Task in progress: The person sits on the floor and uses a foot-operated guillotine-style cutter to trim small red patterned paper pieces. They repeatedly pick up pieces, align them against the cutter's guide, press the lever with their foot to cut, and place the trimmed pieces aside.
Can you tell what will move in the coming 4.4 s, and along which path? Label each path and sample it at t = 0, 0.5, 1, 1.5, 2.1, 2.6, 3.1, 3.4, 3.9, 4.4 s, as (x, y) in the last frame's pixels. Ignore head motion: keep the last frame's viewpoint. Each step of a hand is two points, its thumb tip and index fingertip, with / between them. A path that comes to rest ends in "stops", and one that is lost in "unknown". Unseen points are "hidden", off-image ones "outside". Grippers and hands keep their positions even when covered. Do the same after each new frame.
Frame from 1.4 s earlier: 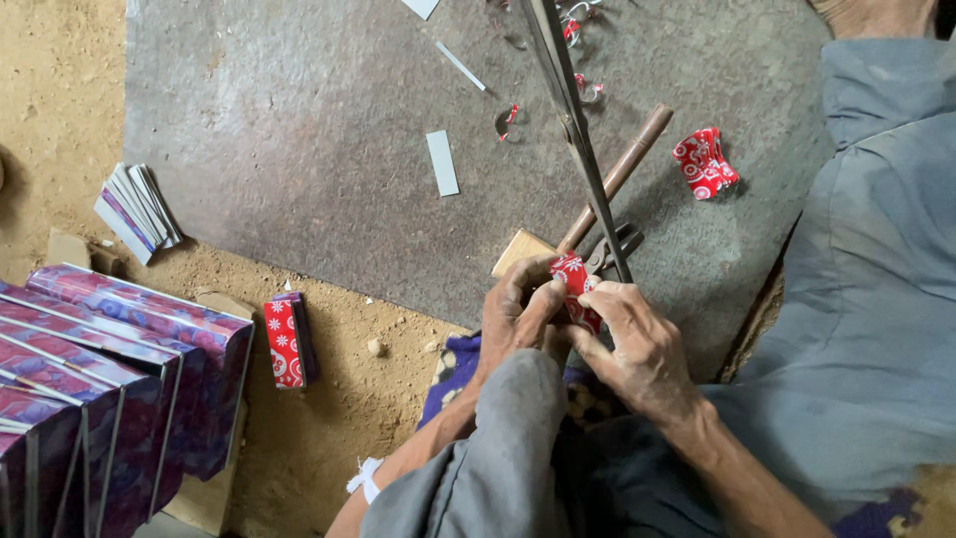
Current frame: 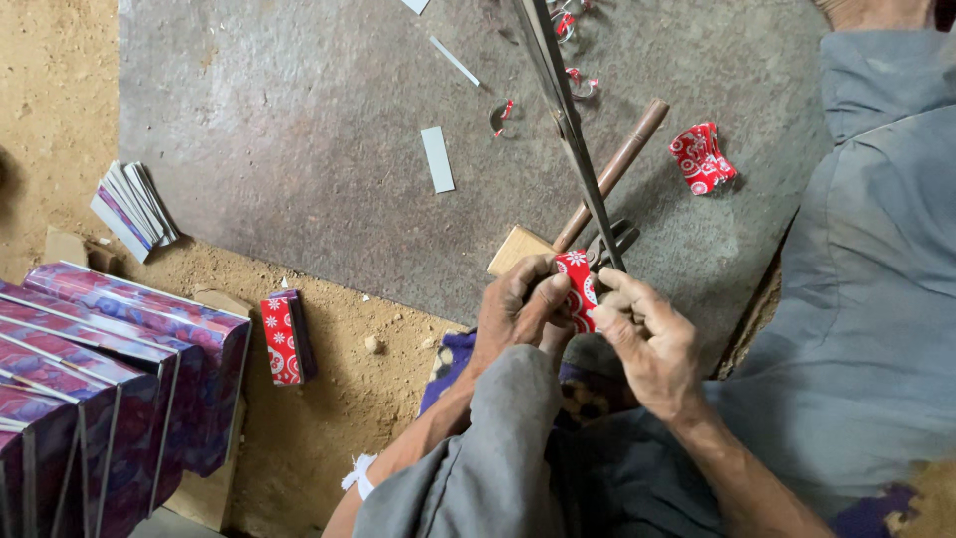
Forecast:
red patterned paper strip: (578, 290) (575, 287) (591, 293) (629, 261) (672, 223) (634, 270) (621, 258) (560, 170) (502, 36) (524, 74)
large metal shears: (569, 127) (569, 127) (569, 127) (569, 127) (569, 127) (569, 127) (569, 127) (569, 127) (590, 125) (588, 129)
left hand: (563, 280)/(569, 272) (563, 284)/(570, 266) (580, 293)/(586, 269) (617, 302)/(625, 282) (607, 280)/(611, 276) (619, 263)/(615, 257) (609, 261)/(616, 264) (559, 169)/(582, 173) (496, 30)/(517, 25) (521, 66)/(537, 59)
right hand: (596, 315)/(601, 280) (593, 330)/(593, 284) (602, 335)/(610, 291) (687, 204)/(690, 199) (675, 225)/(670, 220) (641, 272)/(636, 267) (660, 278)/(652, 278) (662, 267)/(664, 234) (632, 292)/(629, 267) (644, 310)/(644, 278)

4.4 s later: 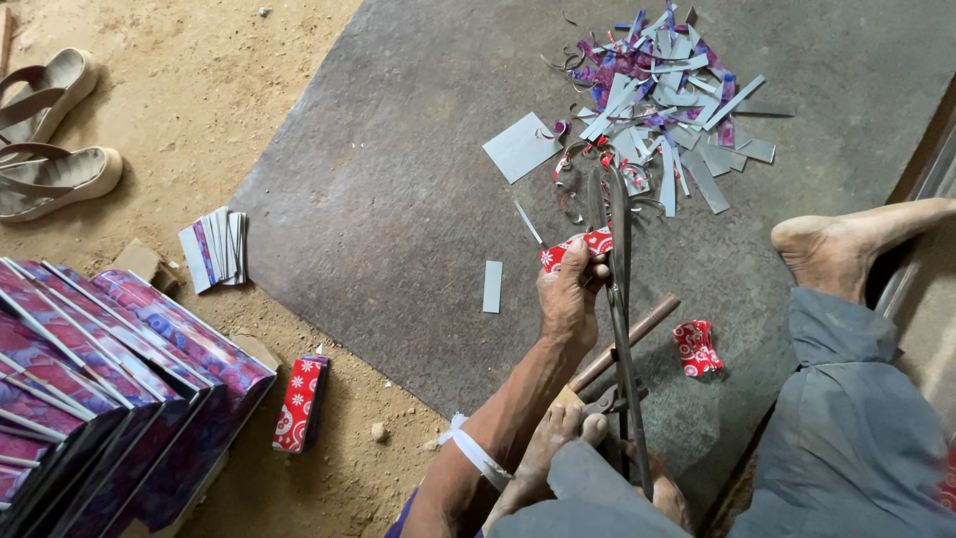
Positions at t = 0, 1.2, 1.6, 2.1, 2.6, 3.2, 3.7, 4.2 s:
red patterned paper strip: (577, 250) (581, 252) (585, 245) (582, 266) (579, 258) (578, 259) (583, 242) (595, 229)
left hand: (577, 244)/(588, 242) (583, 247)/(592, 248) (586, 244)/(595, 249) (585, 262)/(596, 268) (581, 251)/(593, 257) (581, 252)/(595, 267) (590, 238)/(592, 258) (606, 225)/(592, 242)
right hand: (624, 471)/(627, 439) (623, 471)/(631, 433) (627, 467)/(637, 425) (632, 488)/(643, 442) (633, 489)/(626, 452) (638, 503)/(647, 454) (637, 505)/(637, 466) (632, 499)/(631, 463)

